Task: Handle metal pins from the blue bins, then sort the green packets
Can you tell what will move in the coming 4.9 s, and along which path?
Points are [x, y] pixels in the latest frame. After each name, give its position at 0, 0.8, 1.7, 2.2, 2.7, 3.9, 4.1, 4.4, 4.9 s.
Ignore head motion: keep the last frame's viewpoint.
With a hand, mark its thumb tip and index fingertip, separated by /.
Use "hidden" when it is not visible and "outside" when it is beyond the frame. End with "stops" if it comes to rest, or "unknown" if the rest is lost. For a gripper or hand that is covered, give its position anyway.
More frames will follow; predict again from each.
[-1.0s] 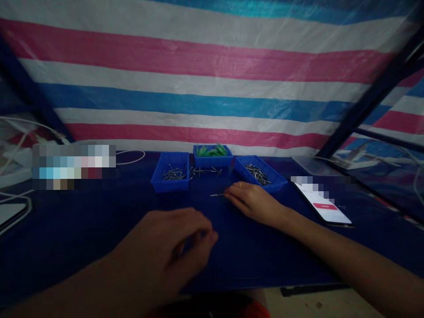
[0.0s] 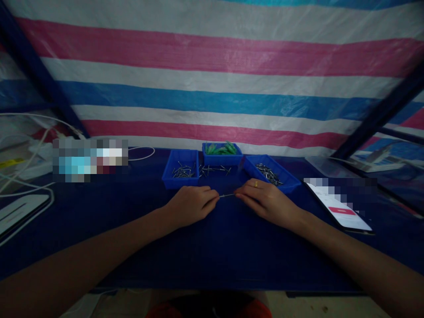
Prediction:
thin metal pin: [229, 170] [229, 170] hidden hidden hidden hidden [219, 197] [220, 196] [222, 194]
left hand: [217, 201]/[217, 202] [214, 202]/[213, 201] [213, 203]/[210, 202] [213, 202]/[212, 201] [214, 202]/[213, 200] [214, 196]/[212, 189] [216, 201]/[212, 200] stops
right hand: [239, 198]/[233, 198] [264, 168]/[265, 169] [224, 181]/[224, 182] [226, 181]/[225, 181] [233, 179]/[229, 179] [231, 183]/[219, 181] [227, 196]/[219, 195] [228, 203]/[220, 203] [228, 199]/[225, 196]

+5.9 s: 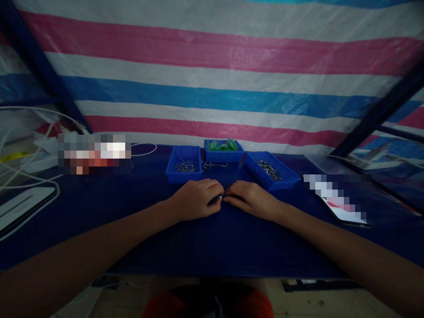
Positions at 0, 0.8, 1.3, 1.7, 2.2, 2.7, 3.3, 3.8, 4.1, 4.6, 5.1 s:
thin metal pin: [221, 197] [225, 194] [224, 193] [224, 194] [223, 194] [227, 197] [229, 198] [225, 189] [226, 198] [227, 198] [226, 189]
right hand: [226, 200]/[226, 199] [229, 198]/[228, 197] [230, 194]/[231, 194] [231, 198]/[233, 198] [229, 197]/[233, 200] [230, 198]/[232, 200] [230, 199]/[232, 200] [233, 192]/[231, 192] [232, 200]/[232, 202] [232, 199]/[232, 200] [231, 194]/[232, 195]

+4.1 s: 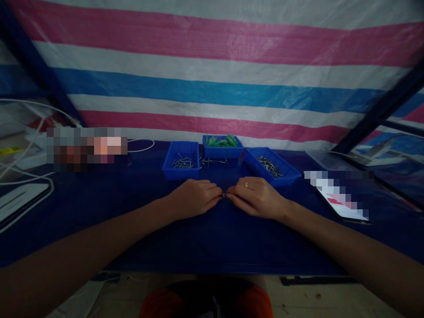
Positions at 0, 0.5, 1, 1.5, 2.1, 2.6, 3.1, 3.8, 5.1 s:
thin metal pin: [224, 195] [225, 195] [224, 185] [225, 192] [223, 190] [225, 189] [223, 184] [222, 183] hidden
left hand: [220, 199]/[216, 199] [221, 197]/[217, 198] [219, 189]/[220, 187] [222, 195]/[223, 193] [217, 193]/[218, 191] [219, 192]/[217, 191] [213, 185]/[212, 185] [213, 185]/[211, 186] [212, 188]/[208, 188]
right hand: [229, 197]/[230, 199] [230, 196]/[230, 197] [229, 191]/[231, 191] [225, 196]/[229, 198] [227, 195]/[226, 191] [231, 193]/[232, 191] [231, 187]/[231, 186] [229, 188]/[231, 187] [230, 179]/[229, 158]

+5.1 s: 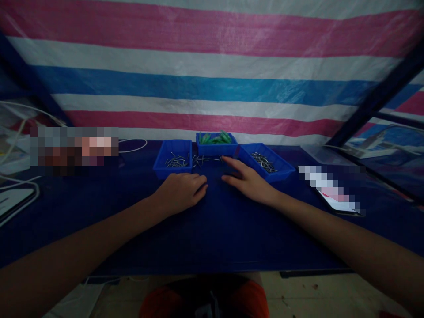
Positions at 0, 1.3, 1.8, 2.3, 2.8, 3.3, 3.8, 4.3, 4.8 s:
thin metal pin: hidden [224, 174] [217, 187] [214, 188] [213, 187] [216, 197] [216, 192] [216, 187] [216, 187]
left hand: [206, 187]/[202, 187] [206, 189]/[203, 188] [208, 191]/[204, 190] [209, 191]/[204, 192] [212, 190]/[212, 187] [213, 198]/[213, 196] [213, 195]/[207, 195] [208, 191]/[204, 192] [209, 189]/[206, 189]
right hand: [224, 177]/[222, 156] [225, 184]/[224, 182] [226, 188]/[216, 189] [221, 191]/[219, 187] [220, 190]/[221, 191] [219, 196]/[219, 194] [218, 197]/[219, 195] [222, 189]/[225, 189] [222, 189]/[227, 190]

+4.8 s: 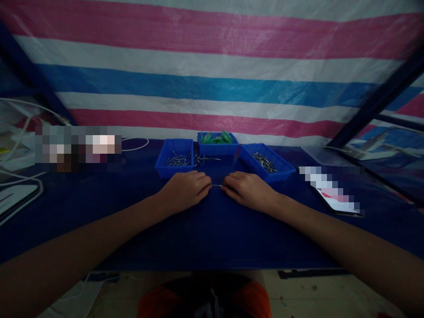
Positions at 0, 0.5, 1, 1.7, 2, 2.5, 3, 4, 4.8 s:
left hand: [210, 187]/[207, 187] [213, 187]/[211, 187] [211, 190]/[207, 192] [213, 188]/[212, 187] [216, 192]/[215, 191] [215, 195]/[216, 193] [210, 192]/[210, 191] [210, 188]/[209, 187] [210, 184]/[209, 184]
right hand: [222, 188]/[227, 188] [222, 187]/[227, 188] [222, 190]/[221, 189] [220, 190]/[225, 191] [219, 193]/[225, 193] [219, 196]/[225, 195] [218, 196]/[220, 191] [224, 190]/[227, 190] [224, 180]/[226, 183]

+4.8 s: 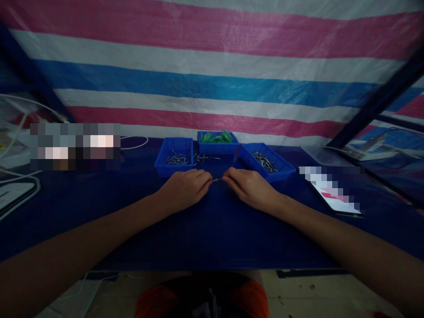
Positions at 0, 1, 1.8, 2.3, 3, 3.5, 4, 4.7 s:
thin metal pin: hidden hidden hidden hidden [213, 171] [217, 188] stops
left hand: [210, 184]/[209, 183] [206, 180]/[204, 177] [205, 184]/[201, 184] [202, 184]/[197, 183] [202, 184]/[198, 184] [208, 190]/[206, 189] stops
right hand: [224, 180]/[226, 182] [220, 190]/[220, 190] [220, 183]/[217, 170] [212, 173]/[214, 172] [218, 175]/[221, 178] [223, 190]/[224, 193] stops

